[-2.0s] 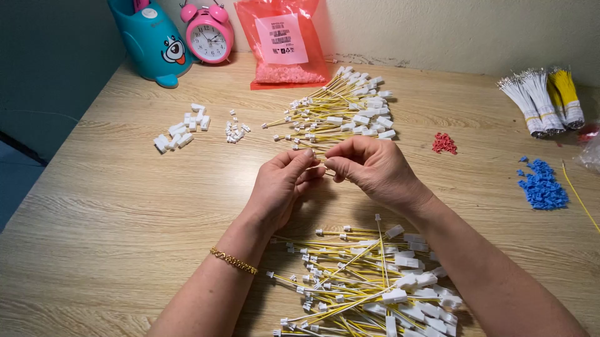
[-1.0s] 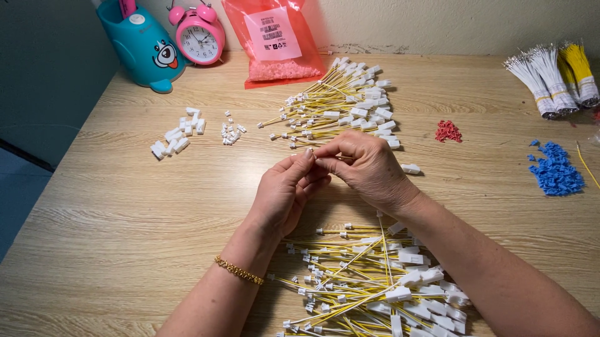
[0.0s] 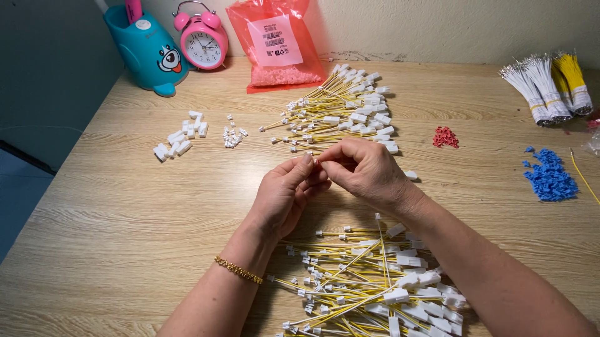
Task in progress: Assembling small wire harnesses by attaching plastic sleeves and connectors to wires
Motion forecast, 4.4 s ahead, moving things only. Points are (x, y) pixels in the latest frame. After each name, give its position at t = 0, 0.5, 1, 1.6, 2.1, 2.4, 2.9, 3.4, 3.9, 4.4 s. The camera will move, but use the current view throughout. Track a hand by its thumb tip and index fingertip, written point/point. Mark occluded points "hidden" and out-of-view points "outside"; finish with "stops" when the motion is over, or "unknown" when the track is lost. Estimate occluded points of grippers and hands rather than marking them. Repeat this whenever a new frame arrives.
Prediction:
yellow and white wire harness with white connectors: (332, 166) (333, 166) (346, 173) stops
yellow and white wire harness with white connectors: (359, 256) (359, 256) (359, 256) (346, 263) (349, 210) (352, 157) (350, 159) (351, 160) (354, 159) (360, 164)
left hand: (310, 156)/(316, 163) (312, 158)/(320, 164) (295, 144)/(294, 145) (301, 149)/(299, 143) (305, 153)/(306, 146) (307, 151)/(316, 147) (312, 155)/(318, 147) (314, 158)/(321, 148) (317, 159)/(321, 154) (316, 162)/(319, 158)
right hand: (326, 166)/(319, 163) (319, 166)/(316, 160) (368, 190)/(361, 194) (358, 257)/(363, 250) (372, 206)/(367, 203) (382, 165)/(372, 167) (373, 169)/(365, 166) (365, 161)/(359, 160) (363, 159)/(359, 163) (368, 167)/(366, 176)

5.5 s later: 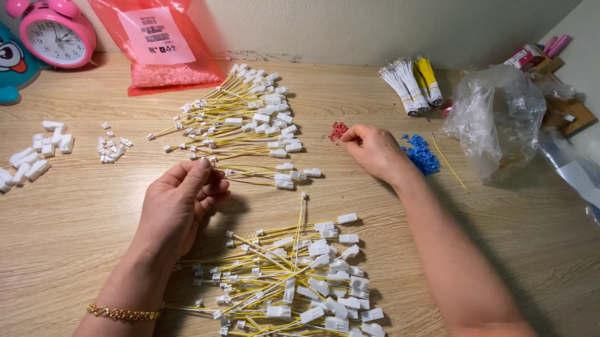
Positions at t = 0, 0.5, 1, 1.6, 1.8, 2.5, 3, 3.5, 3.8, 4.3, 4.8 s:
yellow and white wire harness with white connectors: (255, 168) (252, 166) (250, 167) (242, 169) (237, 175) (240, 179) (231, 178) (237, 181) (248, 187) (250, 191) (251, 187)
tiny red plastic clip: hidden (336, 137) (322, 132) (244, 141) (233, 151) (232, 163) (214, 169) hidden hidden hidden hidden
left hand: (206, 160)/(212, 169) (208, 161)/(215, 169) (210, 161)/(216, 170) (218, 160)/(222, 167) (222, 162)/(223, 165) (232, 167)/(230, 160) (214, 162)/(220, 161) (226, 169)/(232, 165) (227, 172)/(232, 172) (227, 172)/(228, 176) (232, 176)/(234, 174)
right hand: (349, 146)/(342, 141) (337, 141)/(339, 140) (322, 129)/(321, 135) (242, 140)/(245, 149) (231, 145)/(235, 159) (231, 153)/(234, 170) (219, 170)/(203, 154) (218, 173)/(207, 165) (223, 175)/(219, 171) (222, 179)/(220, 172) (224, 178)/(224, 173)

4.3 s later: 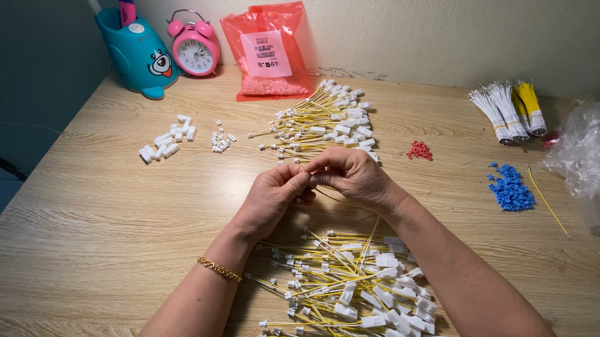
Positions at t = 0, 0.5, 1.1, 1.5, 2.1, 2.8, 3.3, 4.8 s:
yellow and white wire harness with white connectors: (328, 193) (329, 189) (325, 183) (320, 182) stops
left hand: (311, 173)/(310, 176) (313, 177)/(314, 176) (296, 163)/(297, 159) (299, 160)/(303, 163) (301, 164)/(305, 173) stops

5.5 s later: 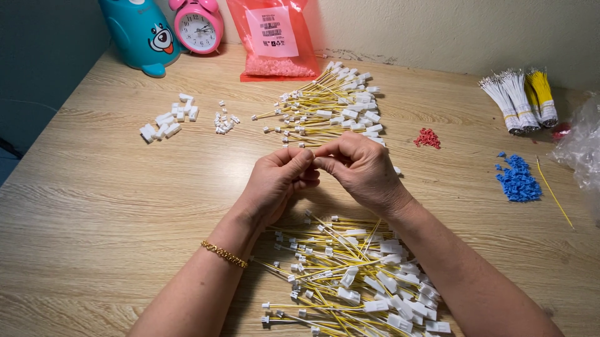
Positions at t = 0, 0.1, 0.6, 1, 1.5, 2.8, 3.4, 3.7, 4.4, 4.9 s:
yellow and white wire harness with white connectors: (343, 269) (343, 269) (343, 269) (343, 269) (343, 269) (343, 267) (346, 158) (347, 159) (351, 165) (359, 165)
left hand: (309, 153)/(312, 161) (309, 152)/(312, 161) (309, 152)/(312, 160) (308, 151)/(312, 160) (311, 153)/(313, 161) (316, 155)/(318, 146) (297, 145)/(308, 137) (303, 148)/(307, 140) (305, 152)/(307, 146) (309, 155)/(313, 148)
right hand: (313, 157)/(314, 151) (314, 157)/(315, 150) (312, 159)/(312, 156) (308, 159)/(308, 154) (321, 163)/(320, 158) (365, 264)/(377, 262) (377, 170)/(375, 173) (376, 170)/(374, 172) (378, 172)/(377, 164) (381, 168)/(385, 154)

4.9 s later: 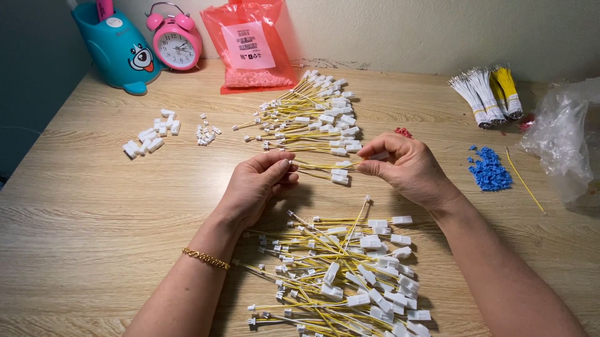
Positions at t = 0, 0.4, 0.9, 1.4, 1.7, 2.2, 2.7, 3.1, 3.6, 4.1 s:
yellow and white wire harness with white connectors: (336, 167) (335, 155) (333, 152) (332, 155) (326, 162) (323, 163) stops
tiny red plastic clip: hidden hidden hidden hidden hidden hidden (392, 149) (394, 153) (392, 153) (342, 137)
right hand: (357, 168)/(359, 154) (367, 152)/(368, 139) (369, 150)/(371, 137) (363, 158)/(369, 138) (358, 168)/(354, 151) (421, 146)/(410, 142) (411, 151)/(396, 149) (401, 152)/(398, 147) (397, 156)/(400, 154) (341, 144)/(342, 130)

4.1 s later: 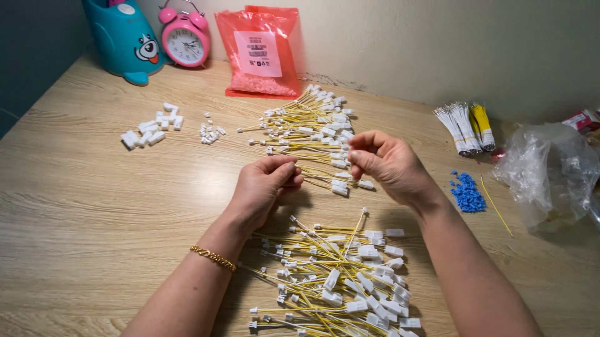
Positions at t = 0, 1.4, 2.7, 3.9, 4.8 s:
yellow and white wire harness with white connectors: (323, 172) (318, 181) stops
tiny red plastic clip: (350, 150) (308, 163) (302, 162) (300, 167) (301, 161)
right hand: (350, 156)/(350, 143) (312, 166)/(306, 157) (303, 161)/(299, 154) (298, 166)/(296, 161) (304, 162)/(302, 157)

